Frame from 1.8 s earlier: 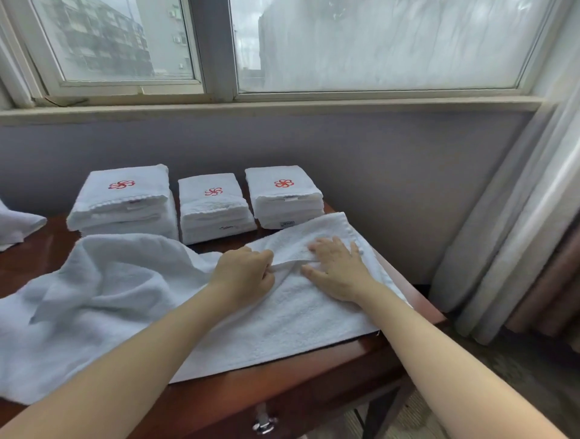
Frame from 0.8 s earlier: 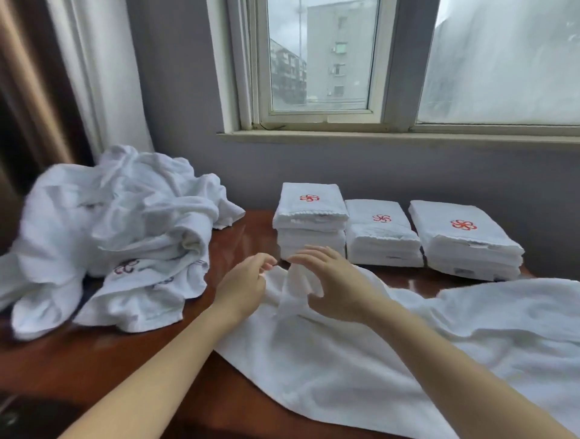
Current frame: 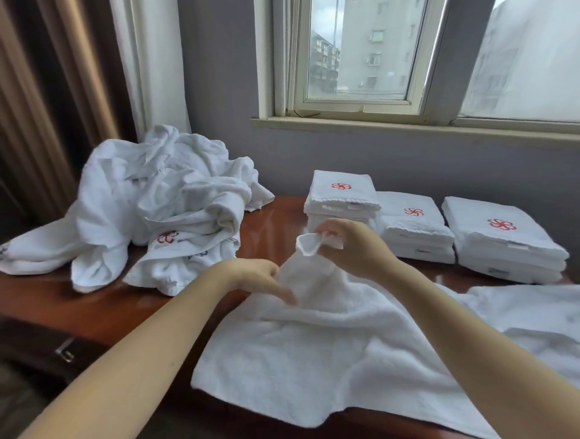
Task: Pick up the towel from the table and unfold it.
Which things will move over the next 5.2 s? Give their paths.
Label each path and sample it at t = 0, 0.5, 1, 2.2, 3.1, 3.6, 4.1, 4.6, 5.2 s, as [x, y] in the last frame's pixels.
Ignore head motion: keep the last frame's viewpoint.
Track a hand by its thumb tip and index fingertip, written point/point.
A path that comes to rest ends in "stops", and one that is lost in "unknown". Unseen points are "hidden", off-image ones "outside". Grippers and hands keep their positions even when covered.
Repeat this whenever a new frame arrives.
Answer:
white towel with purple flower logo: [399, 348] [375, 325] [370, 326] [387, 330] [390, 330] [396, 335] [394, 332] [389, 334] [381, 332]
left hand: [295, 305]/[279, 299] [245, 204]/[234, 226] [228, 215]/[236, 213] [315, 265]/[320, 252] [308, 228]/[311, 227] [303, 283]/[305, 285] [243, 263]/[261, 250] [295, 261]/[311, 257] [469, 320]/[492, 312]
right hand: [319, 246]/[315, 234] [316, 190]/[309, 192] [257, 258]/[249, 238] [366, 274]/[364, 264] [385, 271]/[381, 260] [395, 302]/[396, 305] [323, 277]/[313, 265] [345, 272]/[335, 263] [533, 321]/[521, 303]

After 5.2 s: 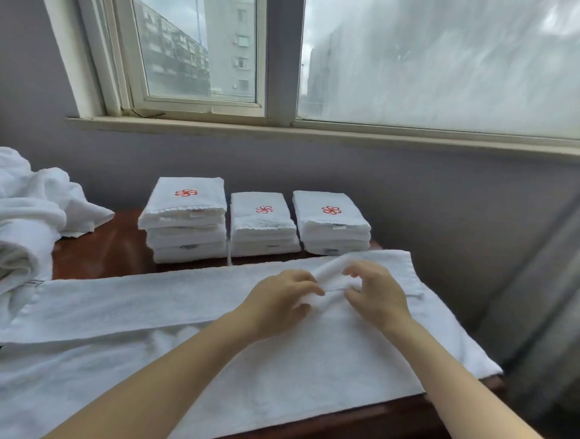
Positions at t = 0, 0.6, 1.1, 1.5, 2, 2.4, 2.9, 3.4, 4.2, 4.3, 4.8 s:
white towel with purple flower logo: [236, 339] [255, 323] [257, 326] [258, 330] [258, 330] [258, 330] [258, 330] [258, 330] [258, 329] [263, 324] [257, 298]
left hand: [306, 302]/[322, 289] [320, 274]/[322, 271] [321, 283]/[315, 269] [298, 284]/[290, 258] [285, 299]/[278, 273] [160, 300]/[155, 278] [118, 318]/[109, 290] outside/[81, 398] outside outside [40, 286]/[42, 287]
right hand: [352, 288]/[344, 275] [398, 273]/[388, 271] [371, 273]/[360, 260] [326, 280]/[328, 259] [331, 285]/[332, 263] [196, 298]/[197, 276] [174, 323]/[188, 286] outside/[111, 376] [151, 412]/[154, 403] [173, 373]/[174, 371] [194, 264]/[194, 274]

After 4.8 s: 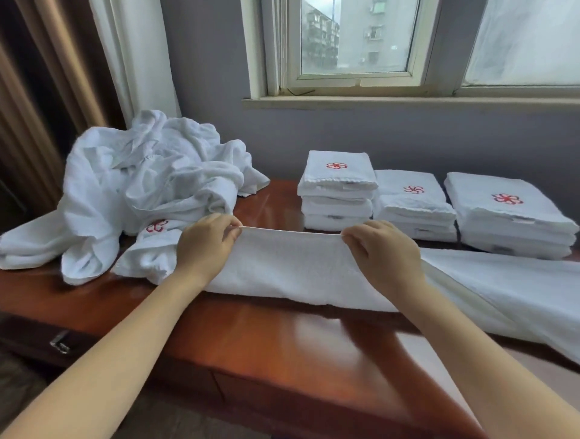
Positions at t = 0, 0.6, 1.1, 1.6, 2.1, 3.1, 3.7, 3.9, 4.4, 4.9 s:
white towel with purple flower logo: [399, 281] [389, 277] [400, 280] [388, 280] [403, 280] [419, 273] [410, 284] stops
left hand: [236, 229]/[236, 229] [247, 231]/[254, 232] [328, 244]/[340, 236] [468, 291]/[482, 278] [485, 293]/[499, 283] [497, 254]/[493, 257] [452, 250]/[466, 250] [388, 255]/[395, 248] [384, 276]/[378, 249] [336, 276]/[332, 250]
right hand: [352, 233]/[349, 242] [342, 240]/[338, 242] [387, 252]/[379, 236] [521, 317]/[515, 296] outside/[574, 326] outside [499, 268]/[485, 253] [443, 259]/[432, 246] [423, 278]/[427, 252] [349, 270]/[346, 247]

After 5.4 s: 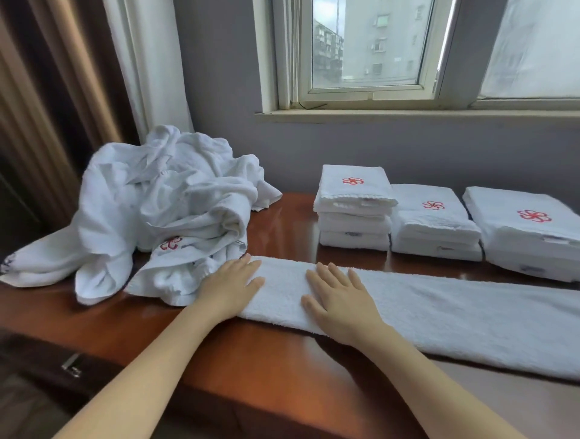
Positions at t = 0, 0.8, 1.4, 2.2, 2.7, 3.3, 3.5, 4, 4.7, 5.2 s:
white towel with purple flower logo: [435, 317] [433, 314] [498, 324] [517, 324] [521, 326] [527, 331] [523, 327] [490, 323] [413, 305] [413, 305]
left hand: [262, 276]/[260, 256] [259, 252]/[248, 253] [396, 230]/[398, 236] [407, 273]/[401, 249] [430, 287]/[408, 244] [441, 336]/[419, 260] [410, 292]/[402, 254] [376, 290]/[371, 259] [363, 287]/[370, 261] [508, 321]/[517, 293]
right hand: [306, 293]/[308, 268] [302, 297]/[307, 268] [415, 223]/[379, 231] [447, 288]/[456, 285] [453, 266]/[462, 278] [460, 274]/[464, 253] [424, 276]/[418, 250] [390, 290]/[404, 264] [387, 289]/[387, 266] [541, 308]/[540, 286]

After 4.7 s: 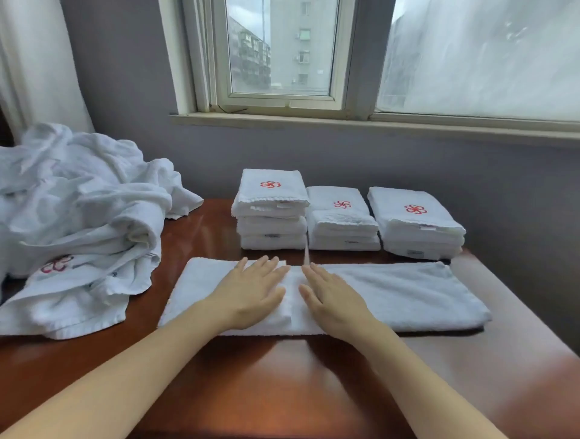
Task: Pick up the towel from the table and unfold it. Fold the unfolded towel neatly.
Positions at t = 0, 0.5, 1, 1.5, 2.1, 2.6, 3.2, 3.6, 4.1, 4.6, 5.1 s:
white towel with purple flower logo: [322, 297] [322, 297] [327, 296] [326, 296] [252, 282] [250, 291] [251, 296] [258, 306] [306, 337] [321, 347] [335, 329]
left hand: [281, 285]/[288, 260] [399, 298]/[406, 274] [413, 303]/[428, 278] [385, 225]/[388, 235] [217, 230]/[222, 234] [188, 269]/[182, 245] [225, 259]/[234, 252] [220, 280]/[216, 268] [272, 322]/[268, 328] [274, 345]/[289, 293] [286, 341]/[292, 268]
right hand: [302, 284]/[303, 263] [421, 284]/[421, 266] [436, 286]/[441, 281] [396, 241]/[380, 217] [268, 250]/[267, 231] [250, 277]/[254, 253] [254, 280]/[253, 255] [294, 275]/[288, 264] [344, 299]/[351, 281] [347, 332]/[346, 289] [384, 352]/[358, 269]

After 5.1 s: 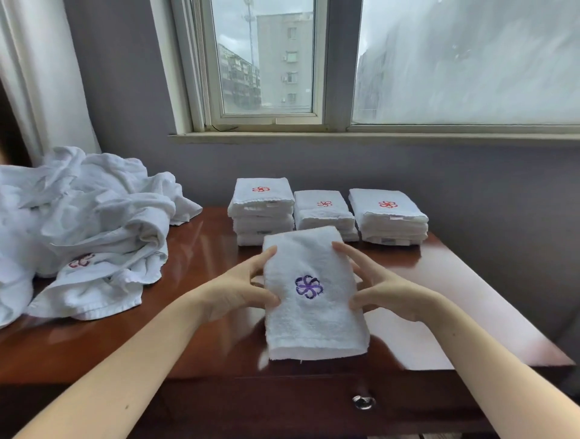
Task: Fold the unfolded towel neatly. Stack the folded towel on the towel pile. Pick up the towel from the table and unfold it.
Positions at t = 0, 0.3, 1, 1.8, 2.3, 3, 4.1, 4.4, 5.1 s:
white towel with purple flower logo: [313, 291] [322, 230] [330, 175] [322, 193] stops
white towel with red flower logo: [113, 253] [113, 253] [113, 253] [113, 253] [113, 253] [130, 259] [184, 295] [237, 299] [226, 257]
left hand: [275, 305]/[279, 251] [288, 249]/[295, 189] [305, 182]/[310, 145] [309, 195]/[307, 204] [278, 212]/[277, 197] [108, 255]/[99, 226] [170, 232]/[182, 217] [235, 252]/[237, 237] [165, 150]/[179, 132]
right hand: [353, 307]/[331, 247] [365, 259]/[349, 196] [359, 184]/[350, 149] [344, 196]/[338, 188] [301, 199]/[291, 185] [161, 248]/[145, 231] [211, 223]/[218, 227] [268, 229]/[276, 230] [184, 186]/[187, 192]

